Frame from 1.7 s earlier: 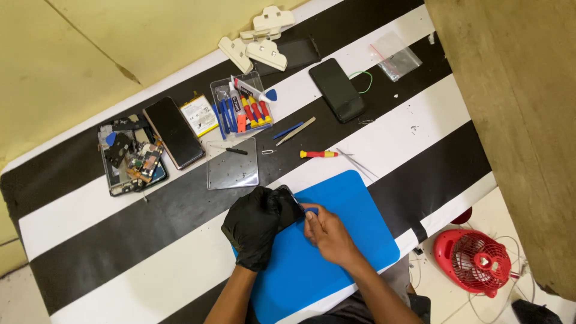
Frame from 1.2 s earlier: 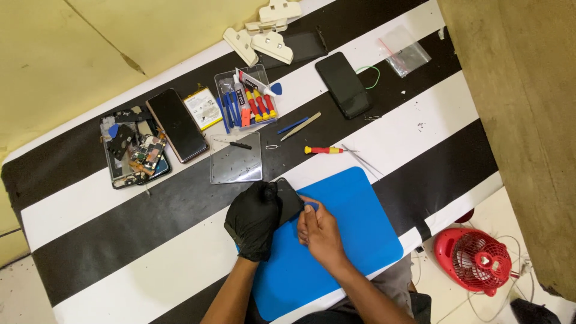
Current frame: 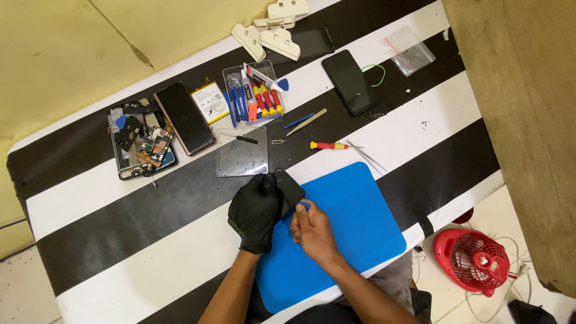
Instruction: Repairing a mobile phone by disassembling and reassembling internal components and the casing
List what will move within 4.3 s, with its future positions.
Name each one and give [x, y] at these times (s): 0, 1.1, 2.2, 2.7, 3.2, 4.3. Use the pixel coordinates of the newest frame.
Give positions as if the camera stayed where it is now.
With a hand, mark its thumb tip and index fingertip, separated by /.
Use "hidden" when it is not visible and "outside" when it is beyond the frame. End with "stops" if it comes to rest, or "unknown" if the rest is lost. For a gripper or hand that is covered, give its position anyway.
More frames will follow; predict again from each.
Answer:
blue-edged smartphone: [289, 191] [292, 204] [290, 206] [288, 211] [291, 206] [292, 206]
blue triangular opening pick: [303, 205] [328, 205] hidden hidden hidden [333, 200]
red and yellow screwdriver: [329, 146] [329, 146] [329, 146] [329, 146] [329, 146] [322, 161]
left hand: [285, 192]/[281, 189] [283, 195]/[285, 188] [281, 202]/[281, 196] [277, 207]/[270, 200] [278, 205]/[275, 192] [281, 205]/[268, 185]
right hand: [299, 205]/[293, 216] [322, 205]/[319, 203] [323, 205]/[315, 208] [317, 204]/[311, 208] [332, 205]/[324, 197] [331, 161]/[325, 153]

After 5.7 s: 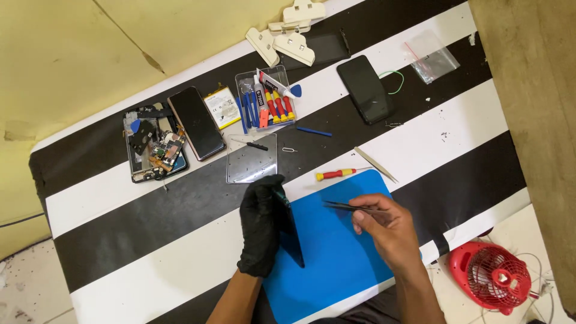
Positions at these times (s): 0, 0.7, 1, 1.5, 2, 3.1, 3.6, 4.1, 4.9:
blue-edged smartphone: [289, 229] [289, 232] [298, 242] [301, 247] [303, 246] stops
curved metal tweezers: [356, 208] [338, 199] [328, 184] [331, 177] [324, 182] [327, 204] [330, 219] [335, 227] [330, 219]
left hand: [268, 192]/[277, 180] [274, 182]/[282, 176] [300, 184]/[298, 176] [302, 187]/[308, 185] [306, 188]/[303, 182] [312, 189]/[312, 185] [317, 186]/[314, 184] [314, 189]/[313, 181] [311, 188]/[312, 188]
right hand: [354, 213]/[350, 203] [328, 203]/[332, 193] [322, 186]/[327, 177] [325, 179]/[324, 166] [317, 184]/[316, 171] [315, 200]/[312, 198] [321, 215]/[321, 214] [324, 223]/[322, 224] [318, 215]/[316, 215]

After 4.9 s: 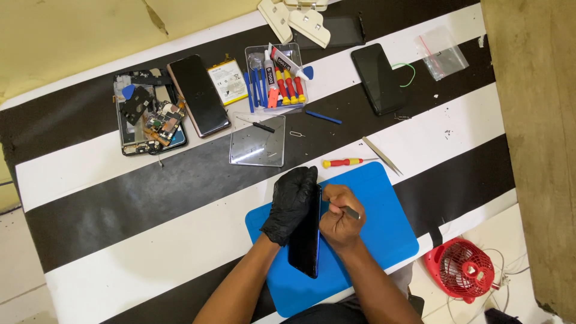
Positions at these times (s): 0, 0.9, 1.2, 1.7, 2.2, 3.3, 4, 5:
blue triangular opening pick: hidden hidden hidden [347, 203] [347, 203] hidden [334, 207] [316, 184]
curved metal tweezers: [346, 210] [355, 194] [354, 210] hidden hidden [338, 152] stops
left hand: [316, 177]/[316, 178] [314, 174]/[314, 174] [317, 174]/[312, 185] [312, 176]/[311, 176] [308, 182]/[300, 179] [324, 191]/[322, 186] [306, 181]/[305, 193] [300, 170]/[291, 183]
right hand: [333, 205]/[329, 205] [347, 198]/[338, 196] [346, 210]/[338, 209] [376, 180]/[365, 183] [336, 154]/[331, 140] [344, 208]/[344, 196] [329, 210]/[324, 203] [317, 184]/[317, 197]

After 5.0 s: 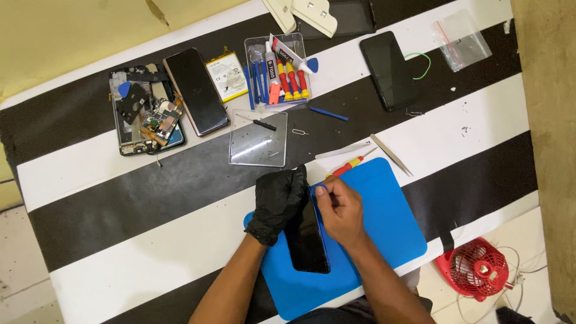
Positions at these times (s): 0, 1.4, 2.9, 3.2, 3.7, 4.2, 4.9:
left hand: [302, 174]/[293, 186] [302, 176]/[295, 193] [294, 178]/[293, 185] [293, 176]/[294, 191] [300, 175]/[297, 195] [301, 178]/[293, 204] [301, 176]/[294, 203]
right hand: [319, 188]/[319, 202] [327, 232]/[337, 249] [321, 221]/[330, 238] [304, 181]/[313, 194] [318, 212]/[325, 227] [320, 240]/[331, 256] [325, 278]/[333, 291]

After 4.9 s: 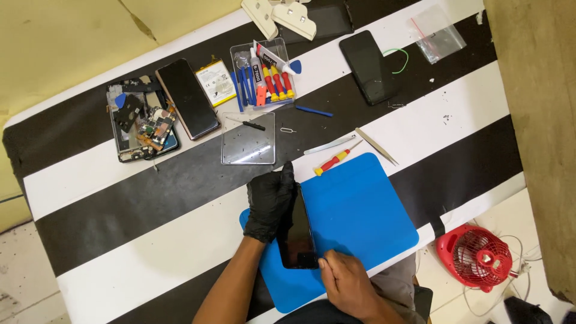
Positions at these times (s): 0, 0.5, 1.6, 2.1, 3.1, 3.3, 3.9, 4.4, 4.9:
left hand: [289, 169]/[285, 195] [286, 167]/[282, 195] [292, 172]/[286, 181] [294, 175]/[290, 180] [276, 170]/[288, 184] [274, 169]/[291, 182] [274, 183]/[291, 184] [275, 182]/[290, 184] [268, 176]/[289, 182]
right hand: [319, 265]/[328, 278] [325, 235]/[334, 250] [296, 176]/[303, 190] [297, 179]/[304, 195] [331, 210]/[333, 184] [319, 222]/[315, 207] [326, 221]/[309, 213] [342, 205]/[324, 184] [322, 222]/[310, 213]

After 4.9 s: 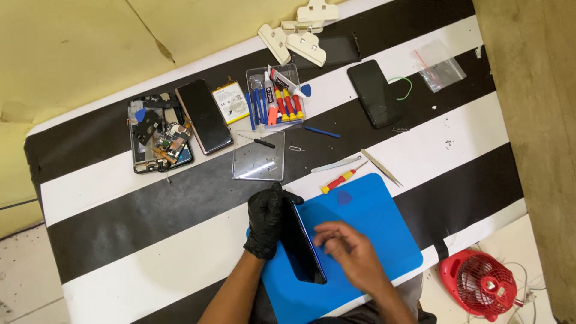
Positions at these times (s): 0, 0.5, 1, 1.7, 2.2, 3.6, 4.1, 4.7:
blue-edged smartphone: [301, 243] [287, 231] [299, 224] [293, 179] [290, 181] [276, 183] [287, 186] [288, 186]
blue triangular opening pick: [344, 198] [344, 198] [344, 198] hidden hidden [345, 202] [328, 225] [331, 226]
left hand: [277, 192]/[297, 198] [250, 178]/[282, 202] [273, 179]/[282, 184] [309, 185]/[280, 155] [291, 191]/[271, 159] [278, 187]/[267, 157] [299, 195]/[259, 162] [301, 189]/[258, 170]
right hand: [328, 239]/[316, 230] [301, 264]/[294, 228] [305, 245]/[301, 213] [297, 205]/[299, 175] [303, 205]/[297, 182] [339, 205]/[347, 198] [323, 227]/[323, 220] [324, 225]/[327, 224]

